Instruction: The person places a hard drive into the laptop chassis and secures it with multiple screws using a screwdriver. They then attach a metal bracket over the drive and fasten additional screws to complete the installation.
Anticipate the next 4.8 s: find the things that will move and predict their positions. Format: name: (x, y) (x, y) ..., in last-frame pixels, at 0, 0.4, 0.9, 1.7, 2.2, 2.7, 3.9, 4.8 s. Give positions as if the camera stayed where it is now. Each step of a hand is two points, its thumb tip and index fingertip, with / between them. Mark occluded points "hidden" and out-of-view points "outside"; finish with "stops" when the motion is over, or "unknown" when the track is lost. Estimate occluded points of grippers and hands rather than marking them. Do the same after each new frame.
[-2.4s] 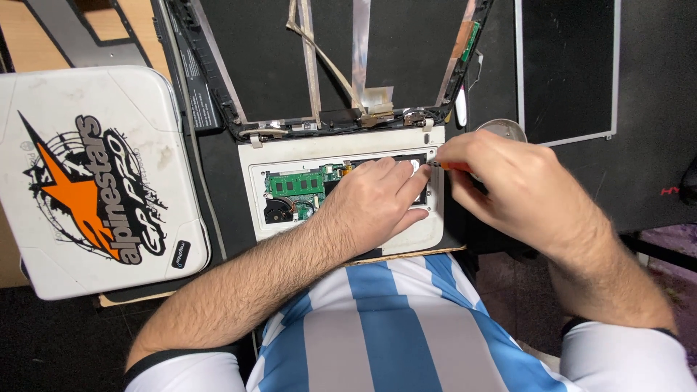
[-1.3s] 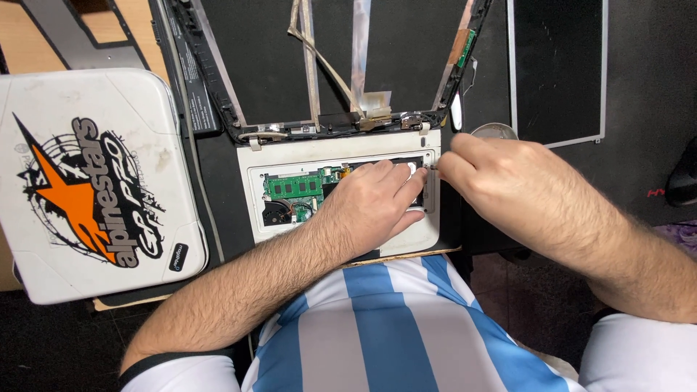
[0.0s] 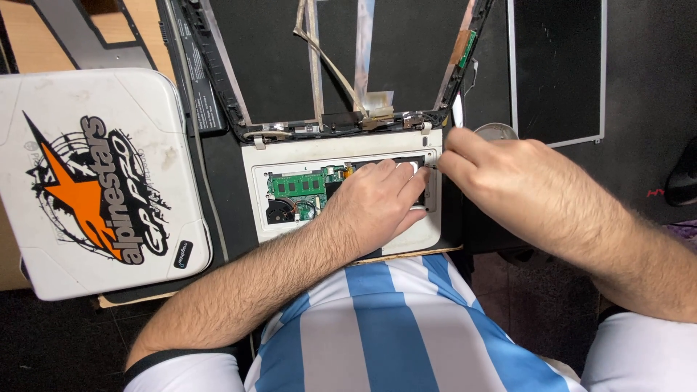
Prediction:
orange and red screwdriver: (438, 166) (444, 169) (436, 167) (437, 167) (437, 165) (437, 166) (573, 161) (563, 147)
left hand: (422, 214)/(422, 174) (421, 214)/(417, 181) (422, 215)/(420, 177) (422, 215)/(420, 177) (421, 215)/(419, 180) (421, 214)/(420, 178) (425, 204)/(415, 208) (420, 209)/(403, 210)
right hand: (476, 168)/(460, 172) (444, 169)/(465, 168) (465, 171)/(459, 175) (451, 172)/(467, 177) (465, 169)/(465, 168) (458, 168)/(473, 177) (576, 151)/(564, 155) (550, 135)/(576, 140)

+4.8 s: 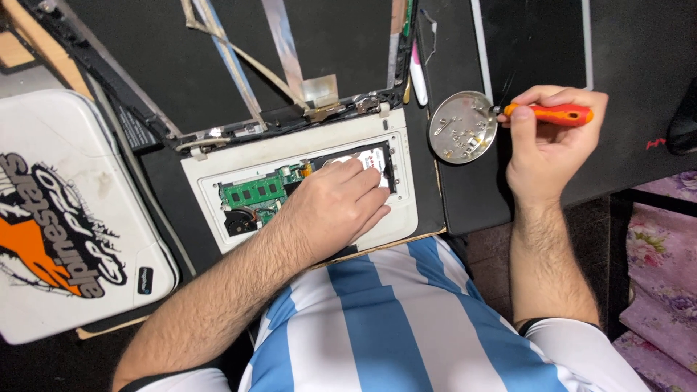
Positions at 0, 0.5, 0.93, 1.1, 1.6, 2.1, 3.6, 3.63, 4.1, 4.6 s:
orange and red screwdriver: (539, 113) (462, 190) (455, 190) (456, 192) stops
left hand: (389, 201)/(370, 204) (396, 203)/(387, 184) (395, 197)/(387, 195) (396, 198)/(386, 198) (398, 208)/(387, 197) (391, 197)/(386, 197) (393, 198)/(381, 196) (394, 198)/(381, 196) (395, 196)/(388, 191) (397, 197)/(392, 191)
right hand: (524, 101)/(553, 103) (448, 186)/(480, 174) (445, 187)/(475, 176) (442, 189)/(475, 178) (441, 192)/(474, 184) (439, 195)/(472, 187) (436, 185)/(468, 181) (435, 185)/(467, 181) (426, 185)/(456, 183) (425, 185)/(453, 184)

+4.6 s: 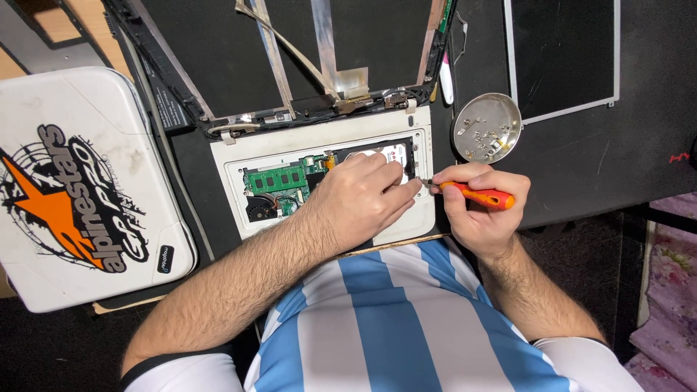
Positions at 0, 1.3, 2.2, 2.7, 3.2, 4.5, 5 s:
orange and red screwdriver: (472, 194) (420, 183) stops
left hand: (418, 193)/(412, 187) (414, 191)/(403, 189) (410, 192)/(399, 193) (417, 211)/(405, 192) (414, 209)/(407, 193) (411, 203)/(402, 193) (412, 204)/(408, 190)
right hand: (446, 183)/(474, 183) (454, 183)/(452, 193) (455, 192)/(458, 204) (474, 191)/(458, 198) (475, 181)/(453, 189) (454, 190)/(451, 199) (462, 190)/(463, 198)

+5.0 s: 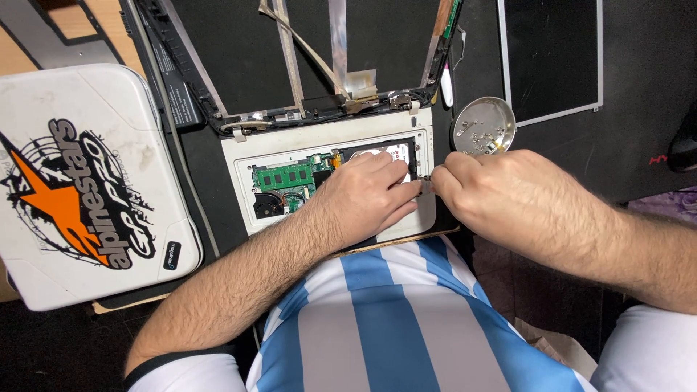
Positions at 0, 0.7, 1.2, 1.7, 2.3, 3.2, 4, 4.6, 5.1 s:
orange and red screwdriver: (427, 180) (493, 172) (541, 167) (544, 176) (546, 172) (452, 197) (451, 188) (448, 194) (445, 194)
left hand: (417, 201)/(413, 187) (415, 199)/(398, 195) (418, 207)/(409, 195) outside/(458, 376) outside/(436, 369) (338, 235)/(303, 197) (305, 231)/(269, 211) (347, 216)/(319, 178) (333, 211)/(302, 183)
right hand: (465, 187)/(466, 194) (453, 185)/(451, 196) (527, 155)/(544, 156) (540, 162)/(551, 168) (541, 158)/(555, 165) (447, 195)/(460, 204) (449, 187)/(458, 193) (444, 192)/(453, 199) (441, 191)/(452, 198)

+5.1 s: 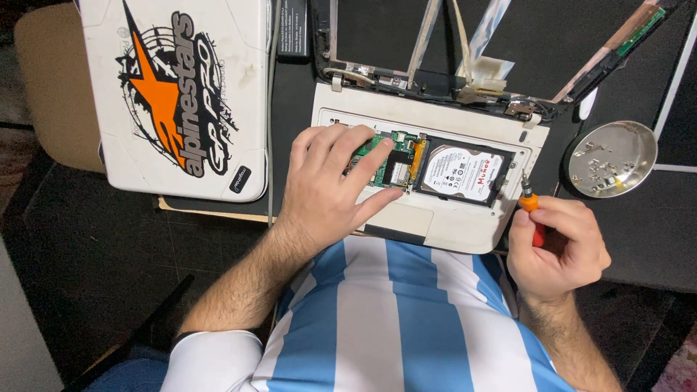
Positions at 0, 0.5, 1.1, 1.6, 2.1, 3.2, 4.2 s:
orange and red screwdriver: (530, 209) (529, 197) (541, 221) (539, 191) (544, 177) (544, 177) (592, 208)
white disassembled laptop: (429, 119) (429, 119) (429, 119) (429, 119) (429, 119) (429, 119) (449, 117)
left hand: (404, 185)/(386, 146) (356, 184)/(340, 141) (390, 195)/(381, 159) (400, 206)/(377, 159) (342, 98)/(286, 24) (241, 14)/outside (338, 80)/(293, 28)
right hand: (527, 205)/(537, 216) (526, 193)/(537, 203) (531, 230)/(545, 219) (540, 225)/(538, 218) (469, 235)/(480, 224) outside/(681, 27) (608, 222)/(602, 205)

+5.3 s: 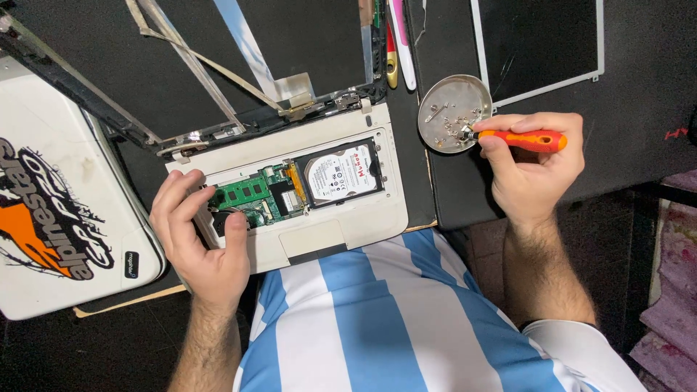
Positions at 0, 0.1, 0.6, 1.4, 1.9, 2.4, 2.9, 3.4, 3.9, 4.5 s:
orange and red screwdriver: (517, 138) (515, 138) (541, 131) (397, 189) (361, 197) (363, 198) (361, 204) (362, 213) (415, 131) (402, 127)
left hand: (233, 212)/(211, 192) (234, 211)/(213, 193) (236, 211)/(218, 198) (324, 222)/(300, 206) (310, 212)/(305, 209) (307, 210)/(305, 211) (309, 211)/(304, 215) (311, 212)/(304, 207) (372, 226)/(368, 177) (386, 216)/(379, 167)
right hand: (486, 129)/(522, 131) (482, 129)/(521, 129) (512, 116)/(549, 118) (376, 192)/(410, 166) (347, 199)/(374, 169) (348, 200)/(373, 170) (344, 205)/(371, 180) (345, 212)/(375, 182) (407, 132)/(435, 101) (398, 131)/(419, 107)

